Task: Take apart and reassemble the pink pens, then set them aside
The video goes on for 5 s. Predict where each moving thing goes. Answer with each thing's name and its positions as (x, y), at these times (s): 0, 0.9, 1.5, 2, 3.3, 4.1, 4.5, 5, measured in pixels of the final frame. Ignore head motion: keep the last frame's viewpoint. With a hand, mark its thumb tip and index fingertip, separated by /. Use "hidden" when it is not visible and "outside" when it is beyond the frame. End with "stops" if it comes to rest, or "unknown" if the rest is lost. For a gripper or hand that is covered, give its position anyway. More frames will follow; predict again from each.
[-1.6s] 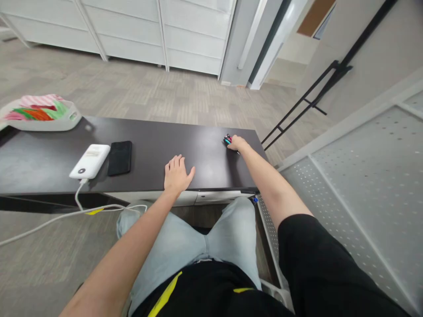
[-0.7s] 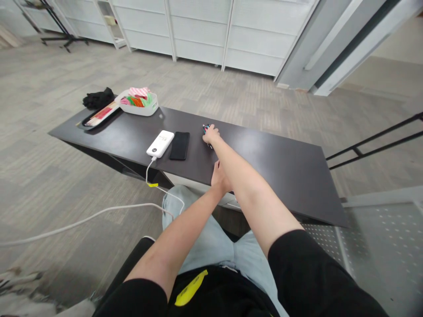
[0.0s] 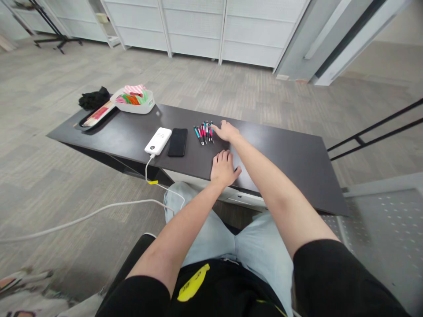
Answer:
pink pen (barrel): hidden (219, 132) (219, 132) (219, 132) (267, 164) (262, 160) (253, 162) (252, 163)
left hand: (239, 167)/(236, 154) (202, 146)/(200, 136) (202, 143)/(200, 132) (214, 139)/(211, 136) (251, 165)/(248, 164) (251, 158)/(244, 157) (248, 150)/(242, 153) (245, 146)/(242, 152)
right hand: (211, 125)/(218, 125) (276, 161)/(271, 155) (276, 162)/(271, 157) (275, 163)/(272, 158) (275, 151)/(278, 152) (269, 152)/(272, 159) (250, 160)/(252, 166) (247, 163)/(249, 169)

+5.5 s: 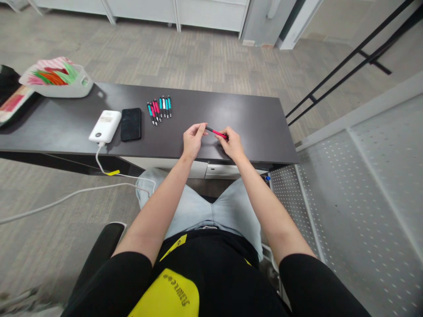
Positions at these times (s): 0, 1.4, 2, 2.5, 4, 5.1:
black pen grip: hidden hidden (215, 129) (216, 127) (205, 137) (207, 139)
left hand: (207, 118)/(206, 126) (207, 123)/(206, 125) (195, 134)/(195, 131) (218, 125)/(214, 124) (206, 141)/(205, 135) (203, 135)/(199, 145)
right hand: (213, 134)/(220, 138) (215, 132)/(217, 133) (216, 132)/(216, 134) (215, 129)/(213, 137) (209, 139)/(209, 141) (211, 138)/(210, 140)

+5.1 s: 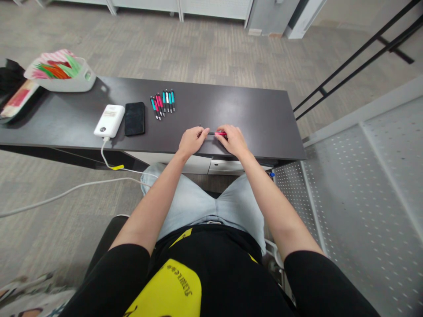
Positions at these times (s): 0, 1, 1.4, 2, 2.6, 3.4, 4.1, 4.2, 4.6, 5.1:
pink pen (barrel): (220, 133) (226, 130) (231, 127) (231, 127) (229, 128) (225, 131) (232, 127) (232, 127) (231, 127) (224, 133)
black pen grip: (211, 134) (205, 126) (203, 130) (205, 127) stops
white pen refill: hidden (215, 127) (221, 121) (221, 121) (218, 123) (213, 128) (221, 121) (222, 120) (220, 121) (213, 131)
left hand: (207, 130)/(203, 140) (201, 120)/(198, 133) (203, 132)/(200, 133) (204, 137)/(203, 135) (204, 132)/(209, 134) (203, 131)/(203, 133) (207, 131)/(208, 135) (207, 130)/(208, 133) (207, 130)/(209, 132) (206, 132)/(206, 129)
right hand: (215, 134)/(214, 135) (221, 129)/(219, 132) (226, 124)/(223, 129) (225, 123)/(223, 129) (223, 126)/(220, 130) (219, 130)/(217, 133) (226, 124)/(224, 129) (226, 124)/(224, 129) (225, 125)/(224, 129) (215, 131)/(215, 135)

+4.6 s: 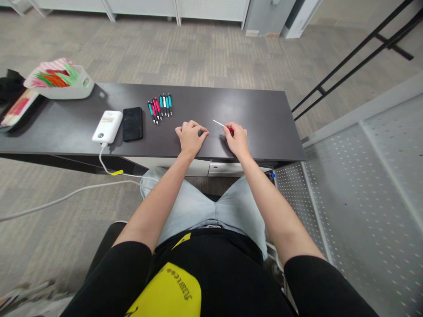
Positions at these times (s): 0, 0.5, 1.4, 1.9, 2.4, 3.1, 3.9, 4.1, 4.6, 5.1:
pink pen (barrel): (229, 129) (222, 135) (227, 129) (228, 125) (225, 124) (223, 132) (221, 130) (225, 126) (223, 126) (220, 127)
white pen refill: (218, 123) (211, 133) (211, 129) (208, 128) stops
left hand: (205, 133)/(207, 134) (204, 135)/(203, 132) (208, 139)/(205, 143) (211, 138)/(206, 143) (185, 125)/(183, 135) (186, 129)/(184, 136) stops
right hand: (223, 127)/(222, 131) (213, 133)/(213, 138) (220, 127)/(215, 127) (222, 129)/(219, 122) (225, 123)/(221, 121) (217, 133)/(221, 133) (217, 131)/(219, 131) (220, 128)/(221, 127) (216, 133)/(215, 127) (218, 136)/(214, 128)

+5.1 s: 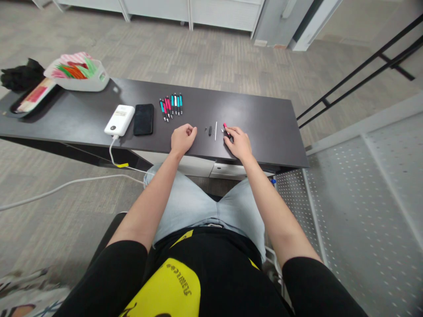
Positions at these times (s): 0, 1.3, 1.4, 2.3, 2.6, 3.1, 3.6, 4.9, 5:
left hand: (194, 129)/(191, 136) (194, 129)/(191, 136) (195, 129)/(191, 135) (193, 128)/(191, 134) (214, 128)/(214, 127) (225, 130)/(219, 132) (210, 127)/(207, 128) (214, 132)/(211, 133) (215, 133)/(212, 134)
right hand: (224, 138)/(221, 130) (221, 135)/(222, 128) (228, 128)/(229, 126) (228, 136)/(225, 137) (231, 136)/(228, 133) (231, 135)/(230, 134) (230, 132)/(228, 132) (219, 135)/(218, 138) (218, 136)/(217, 138)

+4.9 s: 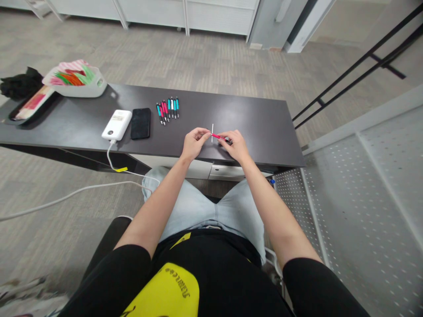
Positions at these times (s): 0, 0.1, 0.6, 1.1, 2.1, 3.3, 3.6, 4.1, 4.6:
pink pen (barrel): (219, 137) (219, 137) (235, 126) (235, 125) (236, 125) (223, 133) (222, 134) (221, 133) (228, 128)
white pen refill: (212, 132) (212, 132) (212, 132) (222, 138) (221, 142) (209, 129) (212, 131) (215, 127) (226, 119)
left hand: (211, 134)/(208, 135) (212, 135)/(209, 136) (214, 142)/(210, 143) (211, 141)/(212, 141) (208, 142)/(208, 142) (194, 126)/(197, 128) (205, 131)/(208, 128) (212, 129)/(212, 123) (210, 138)/(212, 134)
right hand: (215, 137)/(215, 139) (214, 138)/(214, 140) (230, 125)/(231, 127) (232, 126)/(234, 128) (231, 125)/(234, 128) (219, 134)/(220, 135) (219, 135)/(219, 137) (217, 134)/(219, 137) (223, 130)/(225, 131)

